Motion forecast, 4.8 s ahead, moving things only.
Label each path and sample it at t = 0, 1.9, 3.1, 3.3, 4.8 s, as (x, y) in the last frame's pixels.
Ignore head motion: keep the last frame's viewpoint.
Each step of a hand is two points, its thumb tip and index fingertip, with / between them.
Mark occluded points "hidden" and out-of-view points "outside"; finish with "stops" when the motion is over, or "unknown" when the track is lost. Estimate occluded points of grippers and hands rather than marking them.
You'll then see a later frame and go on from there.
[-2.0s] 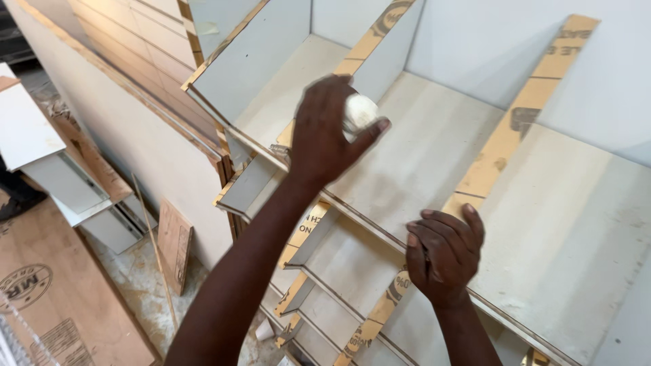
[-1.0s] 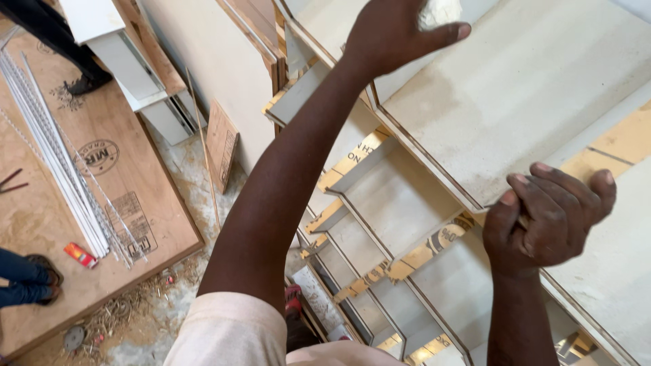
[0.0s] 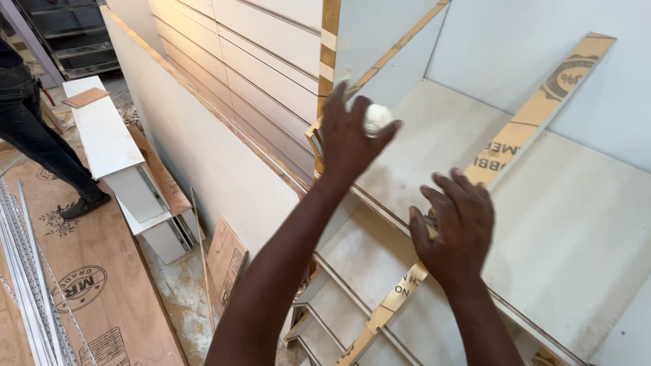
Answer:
ball of crumpled masking tape: (376, 119) (362, 119) (283, 99) (279, 78) (319, 43)
left hand: (397, 126)/(367, 106) (370, 126)/(345, 98) (285, 85)/(288, 95) (284, 62)/(288, 63) (321, 41)/(328, 32)
right hand: (419, 208)/(425, 192) (465, 195)/(452, 185) (475, 166)/(471, 168) (479, 170)/(476, 174) (300, 73)/(300, 21)

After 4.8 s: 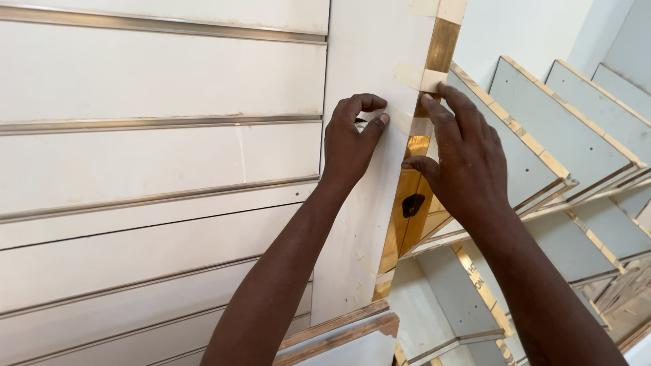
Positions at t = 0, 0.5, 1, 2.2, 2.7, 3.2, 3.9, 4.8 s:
ball of crumpled masking tape: (363, 121) (363, 118) (368, 144) (404, 123) (409, 129) (418, 131) (403, 125) (428, 162)
strip of masking tape: (415, 126) (415, 126) (413, 116) (431, 90) (453, 122) (439, 174) (432, 142) (427, 185)
left hand: (384, 117)/(380, 103) (383, 110)/(377, 105) (382, 117)/(377, 124) (401, 129)/(408, 92) (401, 117)/(416, 102) (420, 121)/(431, 118) (392, 101)/(410, 105) (408, 135)/(424, 129)
right hand: (404, 166)/(428, 100) (401, 166)/(426, 96) (410, 129)/(415, 94) (448, 80)/(432, 87) (466, 107)/(464, 113) (427, 134)/(432, 139) (479, 162)/(476, 165) (428, 217)/(431, 193)

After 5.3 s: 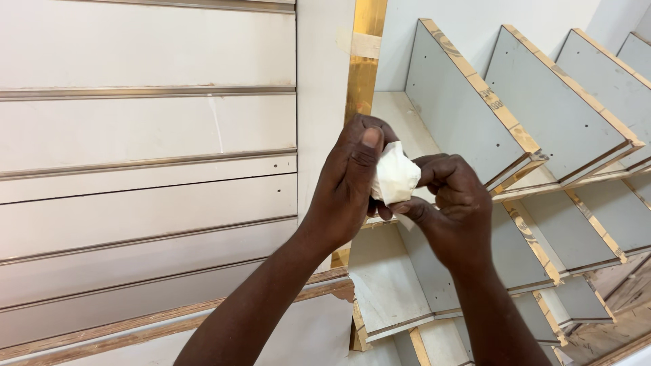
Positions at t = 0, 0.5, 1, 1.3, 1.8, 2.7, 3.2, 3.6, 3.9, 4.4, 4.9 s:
ball of crumpled masking tape: (395, 176) (402, 175) (378, 186) (347, 181) (284, 91) (305, 69) (306, 67) (309, 68) stops
left hand: (367, 133)/(390, 144) (394, 165)/(399, 151) (349, 148)/(379, 156) (319, 154)/(364, 140) (293, 73)/(297, 75) (349, 68)/(306, 20) (349, 66)/(308, 22) (352, 67)/(310, 23) stops
right hand: (397, 199)/(419, 178) (410, 201)/(437, 174) (353, 215)/(383, 151) (351, 172)/(350, 126) (349, 77)/(386, 32) (356, 50)/(348, 31) (354, 48)/(353, 35) (354, 51)/(353, 37) (357, 53)/(358, 33) (362, 46)/(362, 33) (366, 36)/(363, 34)

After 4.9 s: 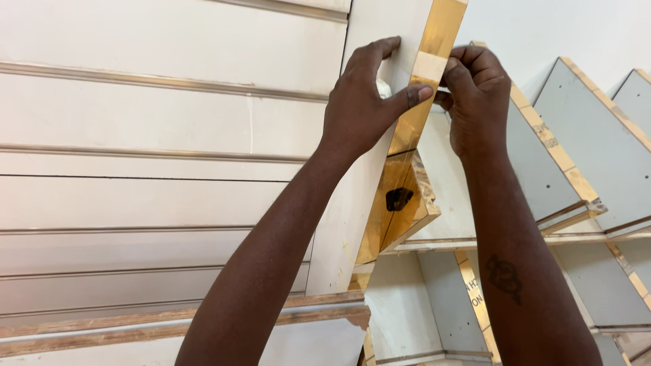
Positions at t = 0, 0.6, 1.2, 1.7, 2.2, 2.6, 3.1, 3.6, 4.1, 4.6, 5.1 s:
ball of crumpled masking tape: (382, 89) (386, 90) (392, 95) (383, 117) (373, 141) (380, 138) (403, 156) (414, 159) (418, 83) outside outside
strip of masking tape: (429, 67) (433, 67) (439, 69) (344, 125) (384, 124) (391, 132) hidden hidden hidden hidden hidden
left hand: (430, 95)/(390, 42) (433, 93)/(392, 42) (430, 105)/(398, 46) (391, 127)/(376, 86) (331, 122)/(367, 90) (370, 114)/(381, 97) (388, 109)/(396, 64) (431, 157)/(434, 134) (452, 72)/(429, 64) outside outside
right hand: (445, 61)/(442, 60) (471, 72)/(460, 68) (451, 74)/(460, 90) (373, 135)/(380, 142) (434, 119)/(429, 128) (431, 128)/(428, 141) (438, 169)/(420, 130) (427, 188)/(435, 142) (483, 57)/(489, 39) outside outside

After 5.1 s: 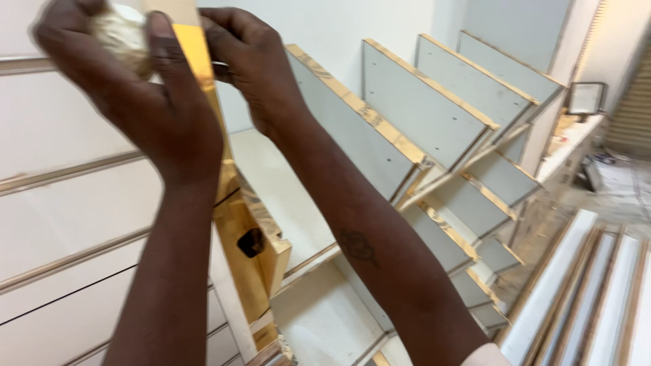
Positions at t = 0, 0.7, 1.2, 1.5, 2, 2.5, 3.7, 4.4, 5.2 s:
ball of crumpled masking tape: (122, 41) (121, 45) (136, 65) (137, 67) (124, 70) (170, 58) (163, 104) (231, 161) (237, 171)
strip of masking tape: (175, 11) (181, 18) (131, 30) (100, 29) hidden hidden outside hidden hidden
left hand: (158, 35)/(93, 20) (165, 67)/(137, 55) (179, 74)/(108, 33) (178, 78)/(105, 33) (168, 64)/(86, 44) (199, 54)/(142, 34) (98, 92)/(122, 55) (134, 94)/(168, 77) (229, 171)/(248, 144)
right hand: (207, 30)/(198, 23) (228, 12)/(213, 12) (215, 25)/(219, 34) (222, 16)/(221, 35) (111, 1)/(144, 18) unknown

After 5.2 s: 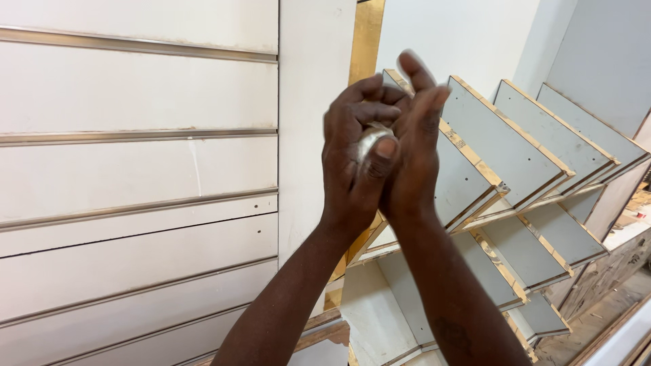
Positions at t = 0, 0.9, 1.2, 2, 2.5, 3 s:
ball of crumpled masking tape: (374, 145) (339, 12) (329, 17) (336, 27) hidden hidden
left hand: (387, 139)/(390, 126) outside/(328, 5) outside/(315, 5) outside/(325, 9) (307, 14)/(291, 9) (369, 60)/(337, 41)
right hand: (444, 103)/(403, 64) (357, 85)/(383, 38) (349, 84)/(372, 44) (317, 23)/(360, 4) outside outside/(384, 2)

